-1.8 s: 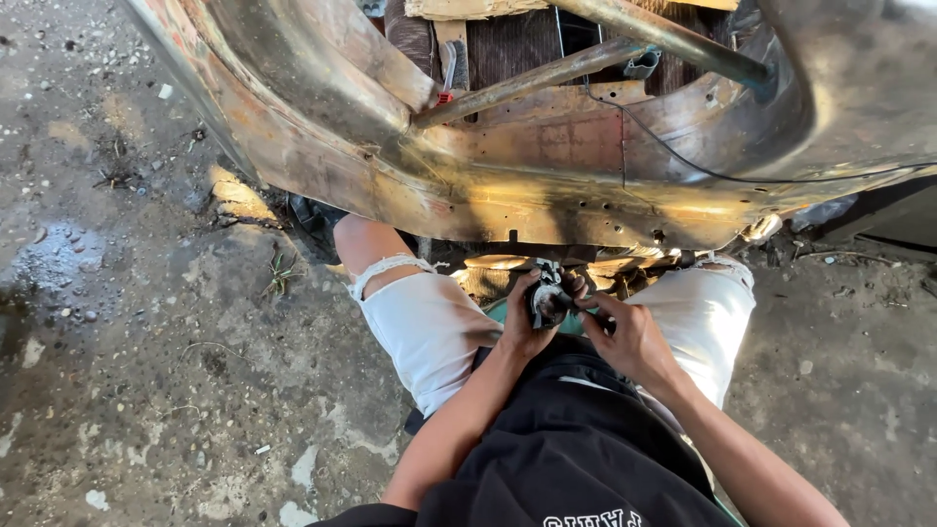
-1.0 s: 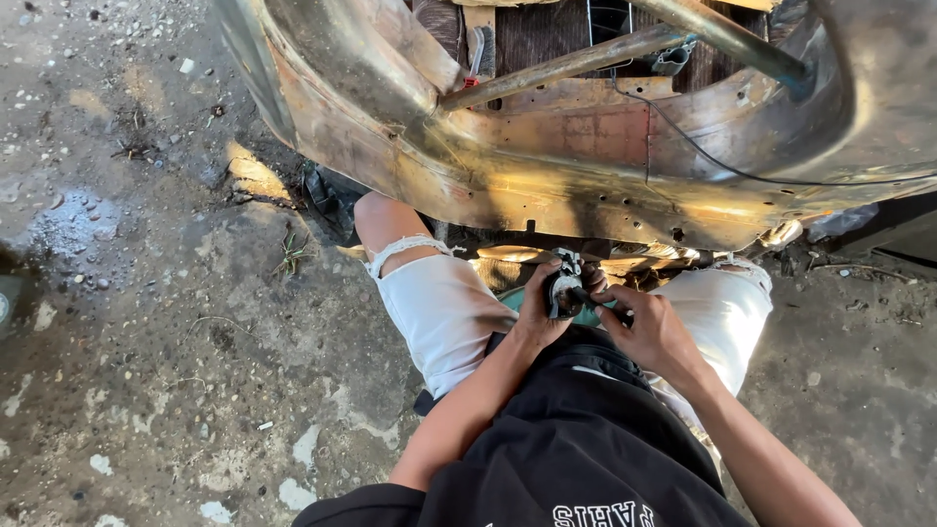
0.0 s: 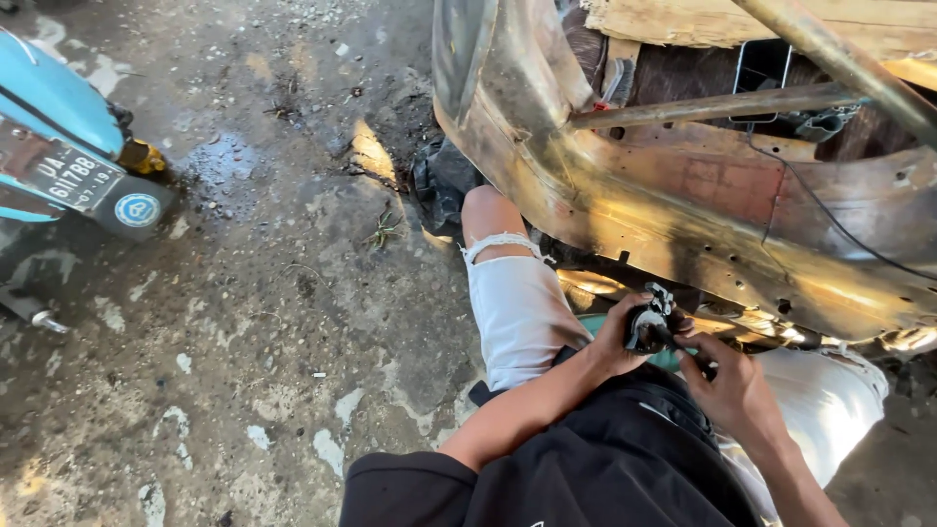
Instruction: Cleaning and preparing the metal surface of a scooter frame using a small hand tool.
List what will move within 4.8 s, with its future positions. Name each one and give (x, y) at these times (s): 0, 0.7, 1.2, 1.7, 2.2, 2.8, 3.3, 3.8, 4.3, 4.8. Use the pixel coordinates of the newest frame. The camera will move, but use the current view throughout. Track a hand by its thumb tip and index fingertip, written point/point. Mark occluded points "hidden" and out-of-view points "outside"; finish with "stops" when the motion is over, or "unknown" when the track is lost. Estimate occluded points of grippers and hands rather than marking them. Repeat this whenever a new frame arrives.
small black and silver metal part: (649, 324) (651, 326) (660, 325) (661, 322) (656, 330) (661, 325) (667, 325) (674, 318) stops
small dark-handled hand tool: (694, 359) (690, 367) (704, 364) (704, 362) (696, 368) (700, 362) (704, 367) (710, 350) (706, 334) (709, 354)
left hand: (646, 299)/(671, 305) (650, 298)/(675, 307) (662, 297)/(679, 304) (660, 296)/(683, 300) (655, 306)/(680, 308) (659, 303)/(677, 301) (667, 303)/(685, 302) stops
right hand: (683, 363)/(679, 343) (682, 366)/(683, 344) (692, 362)/(694, 343) (691, 363)/(695, 345) (683, 364)/(686, 345) (692, 364)/(694, 344) (701, 361)/(701, 344) (709, 350)/(712, 335) (718, 354)/(718, 337) (707, 358)/(709, 344)

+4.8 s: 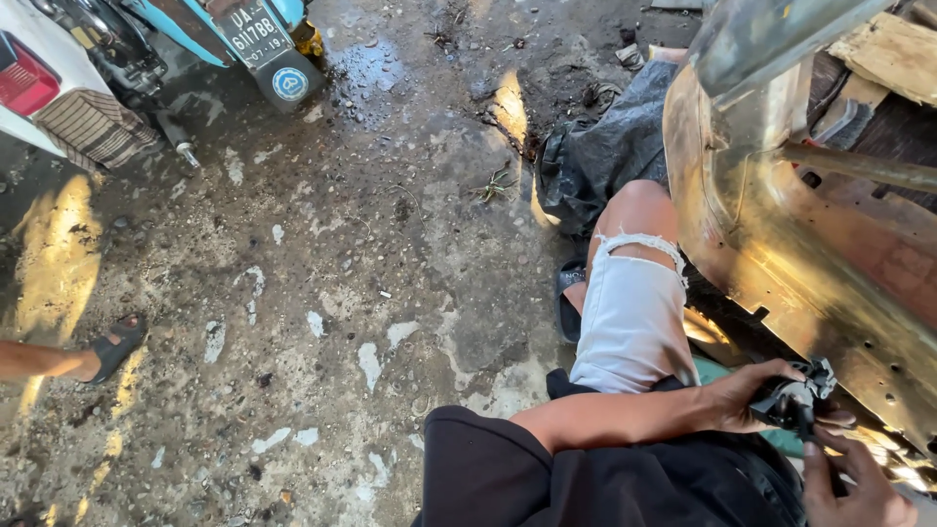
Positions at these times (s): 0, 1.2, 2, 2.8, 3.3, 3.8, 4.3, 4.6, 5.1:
small black and silver metal part: (792, 400) (779, 402) (775, 403) (782, 408) (778, 401) (789, 446) (786, 438) (764, 428) (763, 424)
small dark-handled hand tool: (821, 449) (808, 446) (797, 447) (780, 443) (795, 450) (816, 459) (847, 473) (843, 455) (853, 467)
left hand: (794, 374)/(813, 387) (786, 377)/(808, 389) (783, 379)/(803, 386) (801, 381)/(809, 384) (801, 380)/(799, 388) (788, 424)/(800, 431) (807, 403)/(813, 427) (788, 396)/(808, 418) (782, 392)/(800, 413)
right hand: (818, 453)/(826, 439) (804, 457)/(810, 448) (801, 458)/(807, 445) (786, 448)/(788, 431) unknown

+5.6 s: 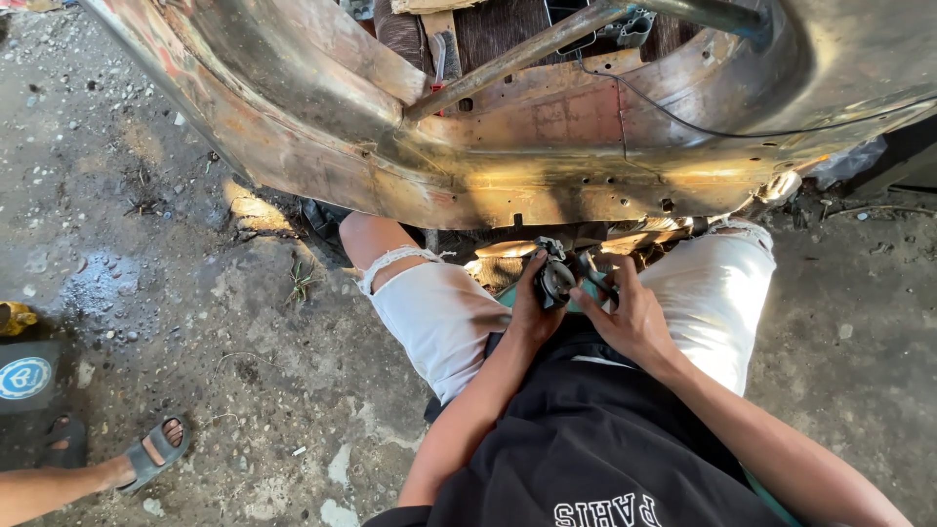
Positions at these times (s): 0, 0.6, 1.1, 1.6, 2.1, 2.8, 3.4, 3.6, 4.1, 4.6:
small dark-handled hand tool: (597, 278) (596, 295) (593, 287) (587, 285) (586, 292) (583, 286) (585, 300) stops
right hand: (574, 296)/(599, 261) (589, 292)/(583, 282) (593, 290)/(590, 285) (562, 298)/(583, 275) (556, 308)/(582, 302) (579, 296)/(579, 286) stops

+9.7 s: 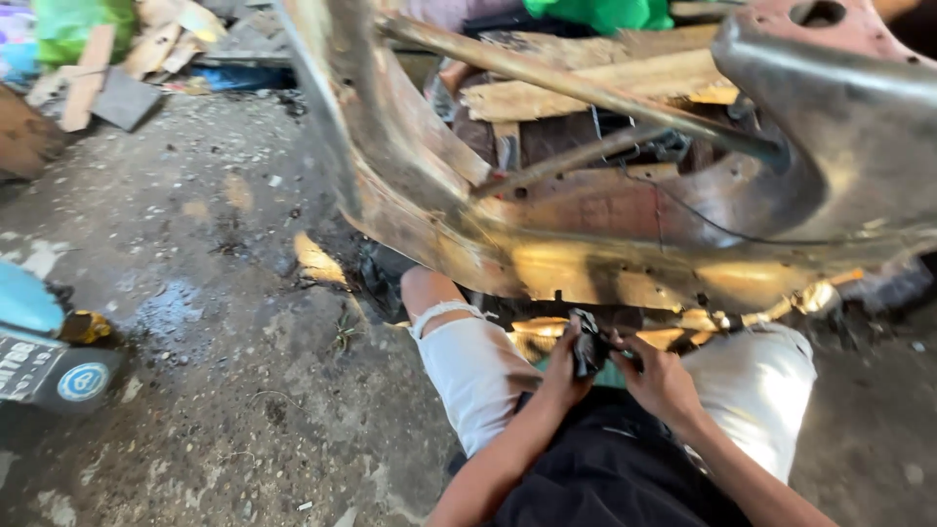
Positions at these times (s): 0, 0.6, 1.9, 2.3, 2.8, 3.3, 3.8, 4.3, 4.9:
small dark-handled hand tool: (627, 354) (618, 355) (630, 356) (630, 366) (631, 364) (631, 367) (630, 375) stops

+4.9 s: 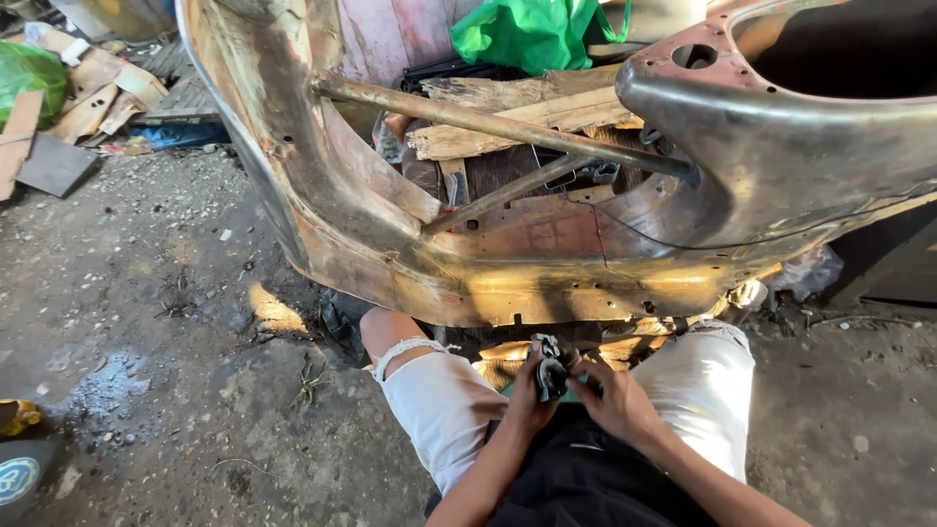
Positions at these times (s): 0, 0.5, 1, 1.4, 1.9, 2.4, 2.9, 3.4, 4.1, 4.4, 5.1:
small dark-handled hand tool: (586, 379) (585, 382) (585, 384) (583, 364) (583, 360) (582, 382) (586, 385) (583, 380) (586, 391) (587, 382) (591, 389)
right hand: (576, 384)/(573, 375) (574, 384)/(572, 377) (571, 385)/(572, 375) (553, 382)/(580, 344) (551, 376)/(580, 342) (568, 382)/(575, 374) (571, 385)/(576, 382) (567, 380)/(571, 375) (566, 391)/(572, 387) (572, 383)/(573, 375) (572, 390)/(578, 387)

